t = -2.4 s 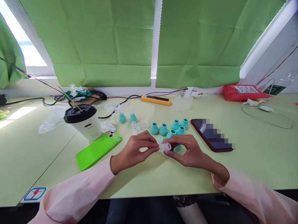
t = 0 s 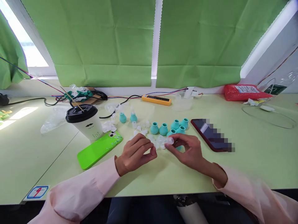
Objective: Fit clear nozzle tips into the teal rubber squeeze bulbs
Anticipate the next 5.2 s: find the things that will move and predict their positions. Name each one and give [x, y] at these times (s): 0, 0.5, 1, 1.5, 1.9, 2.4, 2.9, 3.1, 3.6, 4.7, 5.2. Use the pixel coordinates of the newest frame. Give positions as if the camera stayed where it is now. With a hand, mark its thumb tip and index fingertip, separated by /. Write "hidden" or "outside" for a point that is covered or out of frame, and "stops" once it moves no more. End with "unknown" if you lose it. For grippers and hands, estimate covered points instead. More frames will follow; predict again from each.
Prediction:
teal rubber squeeze bulb: [134, 118] [134, 118] [135, 113] [137, 109] [175, 146] [172, 150] [169, 150] [171, 144] [172, 145] stops
clear plastic nozzle: [169, 141] [170, 135] hidden hidden hidden hidden hidden hidden hidden hidden hidden
clear plastic nozzle: [133, 111] [133, 111] [144, 121] [157, 131] [169, 140] [163, 146] [160, 146] [161, 138] [162, 137] [164, 134] [163, 135]
small translucent tip cap: hidden hidden hidden hidden [166, 134] [151, 129] hidden hidden hidden hidden hidden
left hand: [153, 145]/[156, 148] [143, 133]/[144, 136] [143, 116]/[144, 118] [135, 105]/[138, 99] [168, 137]/[168, 125] [151, 122]/[154, 130] [149, 132]/[152, 125] [153, 138]/[158, 136] [162, 143]/[163, 146] [161, 139]/[162, 140] [162, 139]/[163, 141]
right hand: [167, 146]/[168, 141] [170, 138]/[169, 135] [167, 139]/[165, 134] [168, 138]/[168, 127] [166, 147]/[167, 138] [164, 150]/[164, 147] [161, 152]/[161, 144] [164, 147]/[161, 139] [164, 146]/[162, 141] [168, 142]/[169, 137] [167, 143]/[170, 141]

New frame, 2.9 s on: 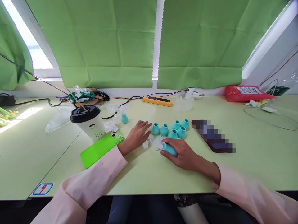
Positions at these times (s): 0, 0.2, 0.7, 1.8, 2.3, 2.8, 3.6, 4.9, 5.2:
teal rubber squeeze bulb: [170, 149] [171, 144] [172, 144] [175, 142] [174, 143] [173, 144] [171, 145] [168, 151] [190, 122]
clear plastic nozzle: [161, 146] [162, 138] [163, 137] [165, 134] [164, 134] [164, 134] [162, 135] [148, 136] hidden
left hand: [150, 132]/[153, 126] [154, 138]/[159, 136] [163, 142]/[163, 146] [162, 139]/[163, 140] [162, 139]/[164, 141] [160, 137]/[163, 141] [159, 139]/[159, 142] [154, 130]/[145, 145] [152, 129]/[149, 129]
right hand: [162, 152]/[161, 144] [164, 146]/[162, 138] [165, 146]/[162, 140] [168, 142]/[169, 137] [168, 142]/[171, 140] [166, 141]/[170, 140] [165, 142]/[169, 140] [166, 154]/[165, 149] [183, 127]/[185, 119]

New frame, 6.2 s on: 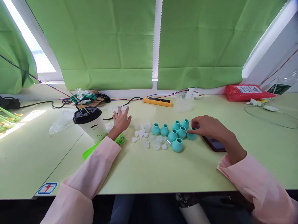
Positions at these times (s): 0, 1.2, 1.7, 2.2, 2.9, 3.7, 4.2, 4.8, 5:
teal rubber squeeze bulb: hidden [169, 154] [173, 145] [173, 145] [171, 140] [171, 144] [171, 145] stops
clear plastic nozzle: hidden [160, 150] [163, 135] [162, 134] [162, 132] [163, 134] stops
left hand: [131, 115]/[129, 106] [153, 123]/[145, 137] [151, 130]/[153, 123] [164, 141]/[163, 146] [159, 136]/[160, 139] [160, 140]/[163, 136] [159, 141]/[163, 140] [156, 140]/[159, 137] [156, 140]/[156, 140]
right hand: [190, 131]/[196, 130] [164, 154]/[160, 145] [166, 148]/[166, 137] [167, 144]/[167, 136] [168, 140]/[167, 131] [166, 143]/[167, 137] [166, 144]/[167, 140] stops

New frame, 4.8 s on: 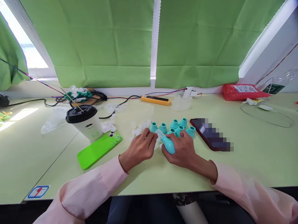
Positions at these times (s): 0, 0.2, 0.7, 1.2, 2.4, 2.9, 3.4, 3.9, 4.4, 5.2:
teal rubber squeeze bulb: [168, 144] [167, 145] [171, 141] [171, 138] [195, 119] [194, 114] [193, 116] [191, 118] [189, 121] [189, 121]
clear plastic nozzle: [159, 134] [159, 135] [160, 132] [160, 131] [155, 143] [170, 169] [158, 150] [154, 140] [157, 144] [155, 155]
left hand: [154, 139]/[156, 137] [154, 140]/[154, 140] [155, 141]/[154, 143] [145, 132]/[148, 133] [159, 146]/[152, 148] [175, 178]/[175, 166] [163, 154]/[161, 148] [159, 144]/[153, 141] [158, 139]/[160, 142] [147, 140]/[144, 139]
right hand: [164, 144]/[166, 139] [163, 144]/[164, 139] [165, 140]/[167, 137] [165, 140]/[164, 132] [187, 122]/[184, 118] [193, 114]/[195, 110] unknown

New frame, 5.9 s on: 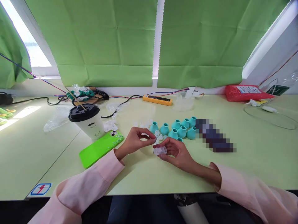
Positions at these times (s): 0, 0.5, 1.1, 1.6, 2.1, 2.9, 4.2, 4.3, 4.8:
teal rubber squeeze bulb: [154, 128] [154, 128] [154, 128] [154, 128] [154, 128] [154, 128] [145, 152] [145, 150] [147, 148]
clear plastic nozzle: [160, 151] [162, 149] [163, 147] [164, 147] [165, 146] [166, 144] [160, 150] stops
left hand: [156, 140]/[156, 140] [161, 149]/[164, 148] [161, 147]/[164, 145] [161, 149]/[167, 146] [161, 149]/[168, 144] [156, 132]/[156, 121] [154, 146]/[153, 151] [155, 152]/[153, 152] [157, 159]/[155, 156]
right hand: [160, 157]/[161, 149] [161, 155]/[164, 147] [162, 153]/[165, 146] [162, 151]/[165, 145] [163, 151]/[166, 143] [164, 148]/[168, 142] [162, 156]/[161, 148] [162, 156]/[160, 149] [163, 157]/[158, 151]

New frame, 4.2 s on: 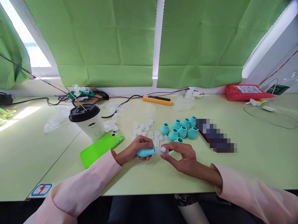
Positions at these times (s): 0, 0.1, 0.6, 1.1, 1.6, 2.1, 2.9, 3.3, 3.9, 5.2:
teal rubber squeeze bulb: [146, 152] [146, 150] [148, 148] [149, 148] [150, 149] [151, 149] [143, 135] [144, 135] [145, 139] [145, 143]
clear plastic nozzle: [161, 151] [161, 151] [160, 152] [160, 153] [161, 151] [162, 150] [151, 131] [152, 131] [154, 136] [154, 143]
left hand: [155, 146]/[153, 151] [155, 152]/[154, 152] [158, 159]/[156, 156] [158, 160]/[156, 154] [160, 160]/[157, 152] [162, 156]/[159, 150] [152, 137]/[150, 132] [153, 136]/[150, 133] [153, 141]/[152, 138] [159, 147]/[158, 141]
right hand: [163, 156]/[162, 148] [163, 156]/[161, 149] [164, 157]/[159, 151] [164, 157]/[159, 151] [162, 156]/[159, 150] [161, 152]/[160, 149] [168, 146]/[159, 139] [167, 145]/[156, 139] [167, 143]/[159, 141] [163, 146]/[161, 139]

